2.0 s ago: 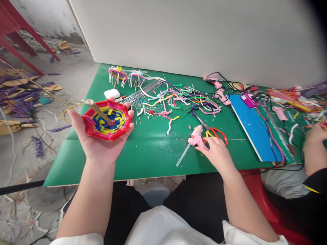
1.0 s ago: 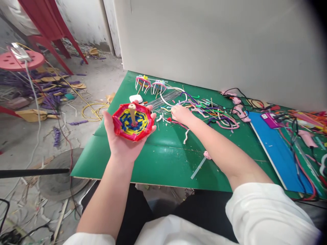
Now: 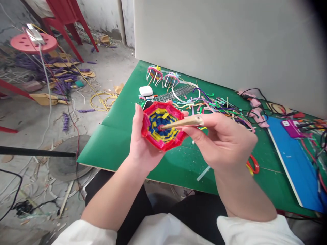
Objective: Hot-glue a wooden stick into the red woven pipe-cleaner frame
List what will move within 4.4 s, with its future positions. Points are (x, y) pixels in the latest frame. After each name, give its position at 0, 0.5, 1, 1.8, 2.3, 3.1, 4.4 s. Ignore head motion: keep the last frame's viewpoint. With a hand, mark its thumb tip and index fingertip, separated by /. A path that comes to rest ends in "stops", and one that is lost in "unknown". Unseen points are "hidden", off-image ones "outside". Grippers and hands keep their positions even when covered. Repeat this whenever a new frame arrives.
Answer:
red woven pipe-cleaner frame: (164, 126) (164, 127) (163, 127) (163, 126) (163, 122) (171, 127) (173, 128)
wooden stick: (181, 123) (183, 133) (177, 116) (176, 117) (189, 127) (177, 133) (177, 133)
thin metal wire: (180, 127) (176, 128) (171, 128) (176, 128) hidden hidden hidden
left hand: (136, 103)/(166, 98) (137, 102)/(173, 102) (137, 103)/(171, 100) (138, 103)/(174, 103) (145, 105)/(168, 98) (160, 112)/(177, 103) (164, 116)/(178, 106)
right hand: (185, 128)/(181, 128) (182, 132)/(175, 131) (185, 130)/(179, 131) (191, 132)/(188, 129) (209, 146)/(229, 106) (190, 143)/(185, 138) (191, 143)/(185, 138)

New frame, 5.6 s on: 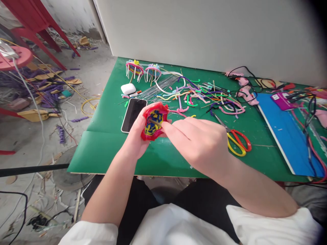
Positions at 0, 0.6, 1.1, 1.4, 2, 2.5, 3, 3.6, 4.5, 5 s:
red woven pipe-cleaner frame: (154, 122) (156, 123) (155, 120) (156, 123) (161, 125) (161, 121) (167, 125) stops
wooden stick: (158, 125) (160, 124) (163, 124) (164, 124) (183, 129) (182, 134) (185, 152) (178, 155) (183, 154) (179, 154)
left hand: (135, 111)/(159, 105) (146, 111)/(166, 111) (142, 108)/(160, 106) (143, 108)/(162, 107) (142, 110)/(159, 106) (155, 122)/(160, 113) (161, 125)/(162, 115) (161, 128)/(162, 118) stops
right hand: (172, 127)/(168, 128) (170, 123)/(168, 135) (164, 133)/(161, 138) (171, 129)/(165, 126) (176, 129)/(175, 129) (177, 154)/(175, 130) (176, 125)/(177, 99) (175, 126)/(174, 101) (176, 123)/(170, 103) (176, 124)/(169, 105)

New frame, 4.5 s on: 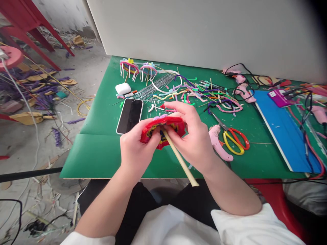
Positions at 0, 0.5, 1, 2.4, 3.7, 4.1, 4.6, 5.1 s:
wooden stick: (179, 157) (174, 157) (174, 156) (171, 152) (181, 149) (178, 151) (177, 149) (173, 153)
right hand: (171, 125)/(163, 105) (171, 125)/(162, 107) (172, 126)/(162, 108) (167, 157)/(162, 150) (176, 149)/(169, 147) (173, 151)/(167, 150) (172, 148)/(166, 147) (167, 152)/(162, 150)

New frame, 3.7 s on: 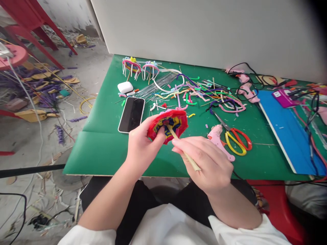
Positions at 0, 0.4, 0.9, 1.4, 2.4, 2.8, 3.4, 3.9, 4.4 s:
red woven pipe-cleaner frame: (168, 126) (166, 127) (166, 124) (164, 125) (163, 127) (164, 125) (166, 124) (173, 121) (176, 126)
wooden stick: (183, 148) (180, 149) (179, 147) (174, 151) (180, 151) (181, 146) (181, 145) (186, 144) (190, 137)
left hand: (161, 129)/(164, 116) (159, 128)/(161, 117) (159, 130)/(163, 115) (159, 127)/(161, 117) (156, 130)/(159, 117) (159, 128)/(162, 115) (160, 131)/(164, 114) (172, 139)/(168, 107) (153, 113)/(159, 106)
right hand: (177, 147)/(171, 145) (175, 149)/(169, 148) (174, 147)/(168, 145) (169, 151)/(164, 148) (173, 148)/(166, 145) (174, 146)/(168, 142) (176, 145)/(169, 140) (179, 141)/(174, 137) (183, 136)/(180, 132)

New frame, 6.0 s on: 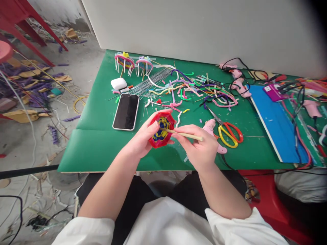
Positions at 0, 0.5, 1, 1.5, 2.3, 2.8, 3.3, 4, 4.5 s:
red woven pipe-cleaner frame: (161, 130) (163, 131) (162, 129) (162, 132) (164, 133) (166, 132) (163, 131) (164, 130) (172, 134)
wooden stick: (184, 135) (185, 133) (190, 131) (190, 143) (185, 143) (189, 143) (185, 150) (187, 141) (183, 138)
left hand: (159, 120)/(169, 110) (159, 122)/(174, 115) (155, 116)/(170, 111) (146, 118)/(174, 109) (152, 125)/(174, 117) (156, 129)/(176, 121) (152, 125)/(175, 115) (157, 127)/(173, 118) (166, 120)/(176, 120)
right hand: (174, 134)/(173, 133) (177, 128)/(181, 138) (187, 125)/(190, 138) (178, 143)/(182, 142) (175, 144)/(172, 141) (178, 140)/(176, 138) (175, 144)/(167, 142) (176, 140)/(171, 137) (178, 138)/(174, 137)

